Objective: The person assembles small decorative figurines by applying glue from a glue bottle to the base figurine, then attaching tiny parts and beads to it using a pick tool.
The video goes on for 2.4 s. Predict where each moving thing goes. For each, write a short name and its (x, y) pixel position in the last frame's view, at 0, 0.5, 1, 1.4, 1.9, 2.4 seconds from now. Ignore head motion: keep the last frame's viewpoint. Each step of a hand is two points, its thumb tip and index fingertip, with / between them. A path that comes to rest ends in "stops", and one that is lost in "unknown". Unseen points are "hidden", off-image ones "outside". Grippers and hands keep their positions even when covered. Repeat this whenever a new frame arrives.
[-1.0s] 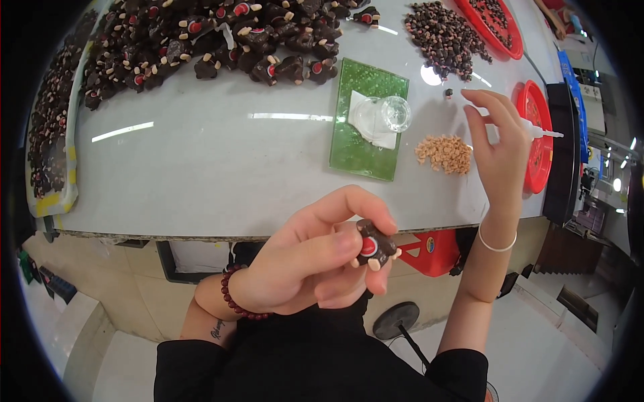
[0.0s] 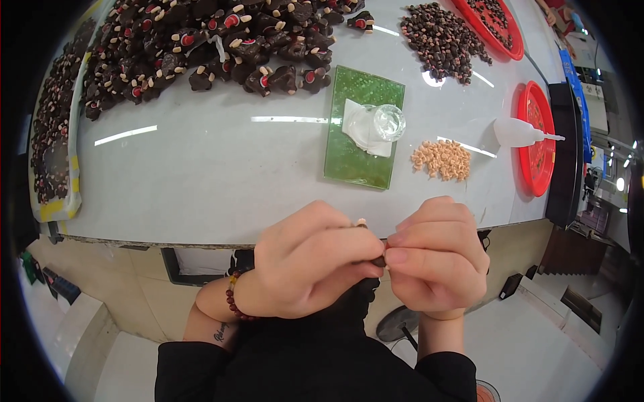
brown bear figurine with red emblem: (370, 248) (340, 227) (305, 234) (314, 232) (370, 263) (364, 277)
small dark brown figurine part: (409, 180) (378, 241) (408, 131) (409, 133) (379, 292) (383, 274)
left hand: (374, 265)/(371, 248) (345, 241)/(354, 232) (315, 252)/(303, 203) (316, 267)/(314, 200) (362, 305)/(376, 235) (377, 296)/(385, 254)
right hand: (387, 248)/(392, 251) (395, 237)/(393, 229) (418, 145)/(424, 140) (419, 146)/(424, 140) (390, 267)/(385, 286) (387, 272)/(378, 280)

